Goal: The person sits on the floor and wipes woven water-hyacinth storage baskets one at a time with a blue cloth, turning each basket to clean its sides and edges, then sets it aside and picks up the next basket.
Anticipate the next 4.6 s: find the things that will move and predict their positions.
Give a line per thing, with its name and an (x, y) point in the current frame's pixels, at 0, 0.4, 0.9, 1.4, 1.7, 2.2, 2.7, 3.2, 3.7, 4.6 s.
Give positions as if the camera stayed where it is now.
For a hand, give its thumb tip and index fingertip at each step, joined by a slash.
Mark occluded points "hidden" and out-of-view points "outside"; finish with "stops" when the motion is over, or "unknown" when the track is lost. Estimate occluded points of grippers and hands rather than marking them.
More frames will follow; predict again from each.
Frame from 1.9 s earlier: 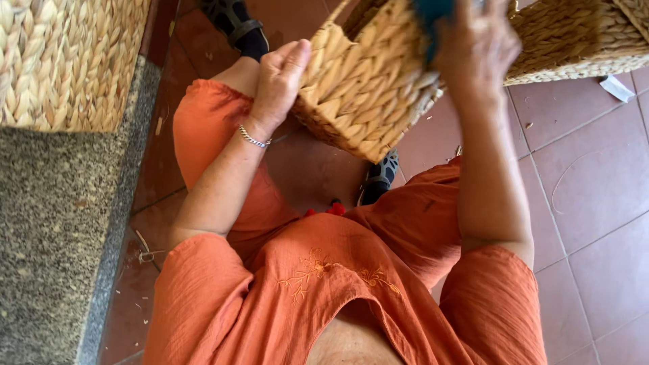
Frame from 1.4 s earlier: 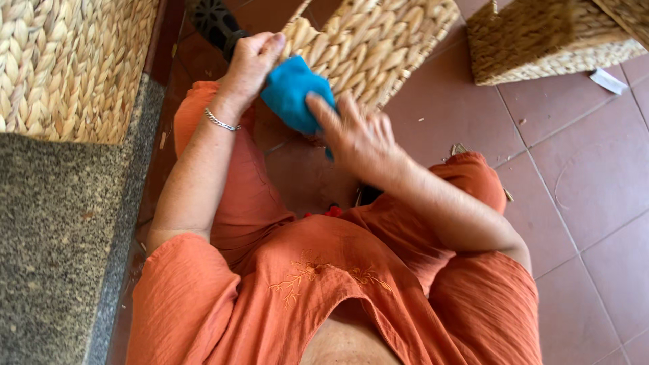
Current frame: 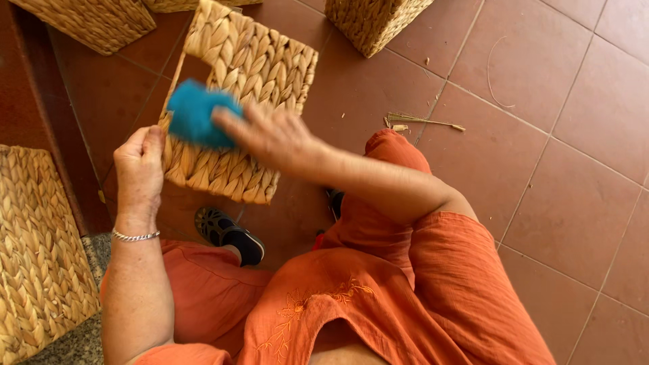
woven water-hyacinth basket: (243, 96) (232, 98) (226, 115) (209, 109) (200, 94) (197, 113) (248, 133) (259, 129) stops
blue cloth: (203, 115) (200, 118) (225, 21) (229, 1) (148, 162) (178, 71) (284, 77) (295, 59) stops
left hand: (157, 126)/(171, 134) (147, 120)/(160, 152) (147, 127)/(158, 159) (132, 132)/(145, 139) (105, 123)/(113, 128) (118, 133)/(119, 134) (160, 123)/(166, 131) (179, 122)/(187, 128) (191, 122)/(198, 121) (188, 118)/(206, 121)
right hand: (255, 136)/(219, 113) (237, 156)/(214, 127) (252, 68)/(238, 26) (251, 27)/outside (180, 194)/(159, 169) (208, 103)/(189, 76) (280, 61)/(283, 50) (294, 58)/(290, 24) (309, 60)/(294, 21) (307, 63)/(295, 23)

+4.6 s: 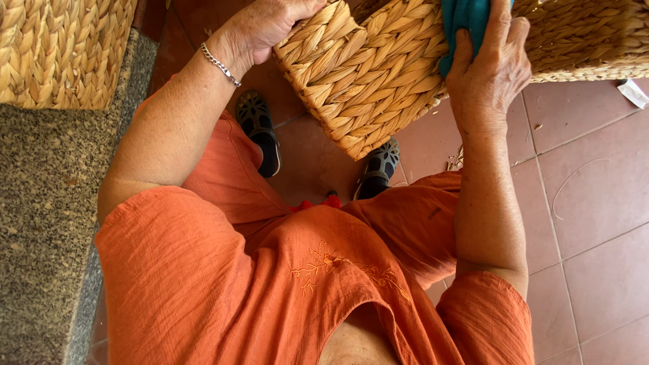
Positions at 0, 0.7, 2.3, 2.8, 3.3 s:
woven water-hyacinth basket: (370, 69) (375, 63) (392, 47) (364, 68) (280, 98)
blue cloth: (465, 28) (402, 10) (317, 60) (481, 44) (352, 70)
left hand: (325, 2)/(333, 18) outside/(313, 19) outside outside/(281, 17) outside
right hand: (466, 46)/(502, 0) (422, 53)/(442, 9) (340, 110)/(332, 67) (504, 6)/(503, 27) (368, 94)/(373, 59)

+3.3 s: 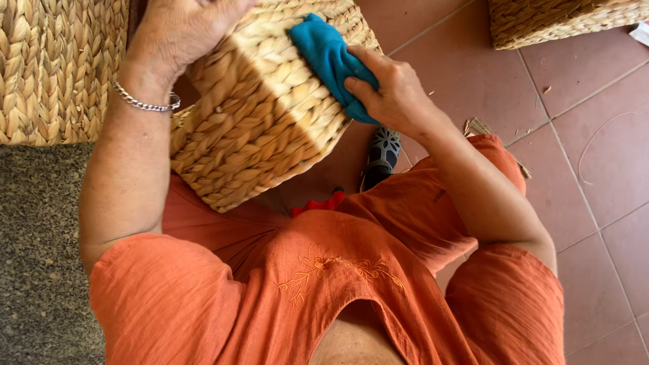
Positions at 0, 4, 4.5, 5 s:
woven water-hyacinth basket: (266, 101) (335, 87) (328, 92) (323, 69)
blue cloth: (333, 63) (302, 86) (310, 72) (415, 1)
left hand: outside/(235, 8) (262, 81)/(266, 95) (259, 79)/(261, 93) (261, 69)/(261, 65)
right hand: (352, 84)/(352, 49) (347, 102)/(317, 87) (345, 110)/(319, 79) outside

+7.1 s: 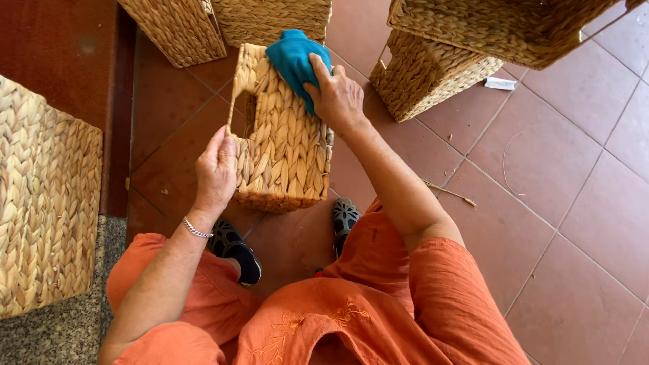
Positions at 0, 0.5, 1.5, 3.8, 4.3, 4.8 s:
woven water-hyacinth basket: (282, 132) (284, 127) (273, 115) (270, 151) (276, 129) (278, 151)
blue cloth: (297, 63) (293, 73) (230, 157) (300, 113) (232, 171) (343, 98)
left hand: (226, 139)/(227, 128) (223, 123)/(231, 120) (202, 132)/(216, 126) (217, 119)/(216, 139) (204, 120)/(207, 125) (216, 148)/(218, 152)
right hand: (303, 85)/(306, 54) (305, 98)/(307, 70) (261, 186)/(244, 153) (307, 103)/(311, 93) (264, 203)/(247, 170) (343, 79)/(352, 69)

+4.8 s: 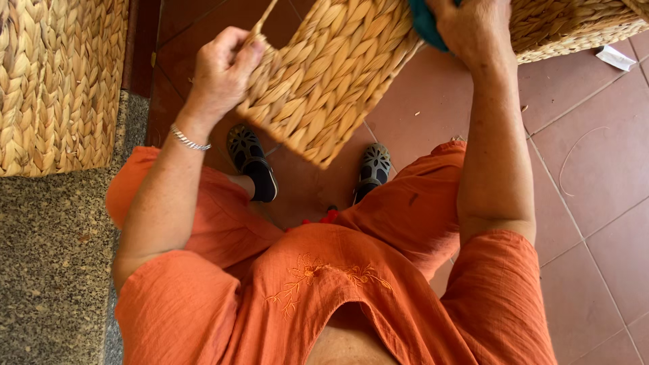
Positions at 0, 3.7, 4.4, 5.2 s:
woven water-hyacinth basket: (330, 71) (302, 99) (347, 126) (277, 91)
blue cloth: (427, 22) hidden (440, 112) (399, 105)
left hand: (260, 46)/(261, 52) (219, 69)/(225, 67) (290, 44)/(295, 56) (160, 23)/(158, 14)

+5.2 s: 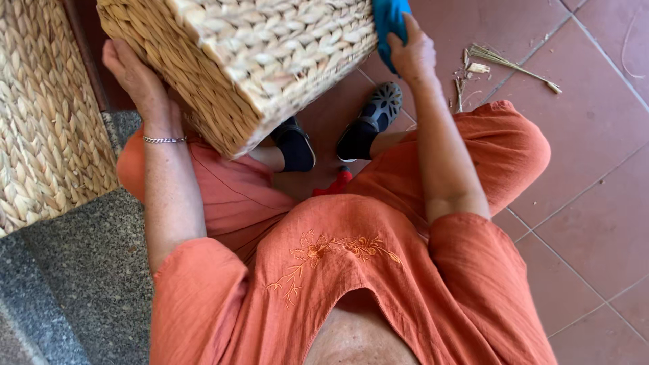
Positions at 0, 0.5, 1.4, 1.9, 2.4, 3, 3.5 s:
woven water-hyacinth basket: (248, 61) (248, 74) (296, 80) (299, 74) (298, 78) (278, 77) (274, 57)
blue cloth: (390, 28) (392, 20) (241, 55) (257, 37) (308, 38) (364, 40) (206, 103)
left hand: (104, 30)/(104, 19) (138, 91)/(148, 78) (192, 106)/(187, 88) (205, 110)/(198, 94) (205, 108)/(199, 92) (191, 102)/(195, 84) (191, 106)/(187, 85)
right hand: (382, 27)/outside outside (272, 89)/(256, 54) (270, 38)/(266, 13) unknown

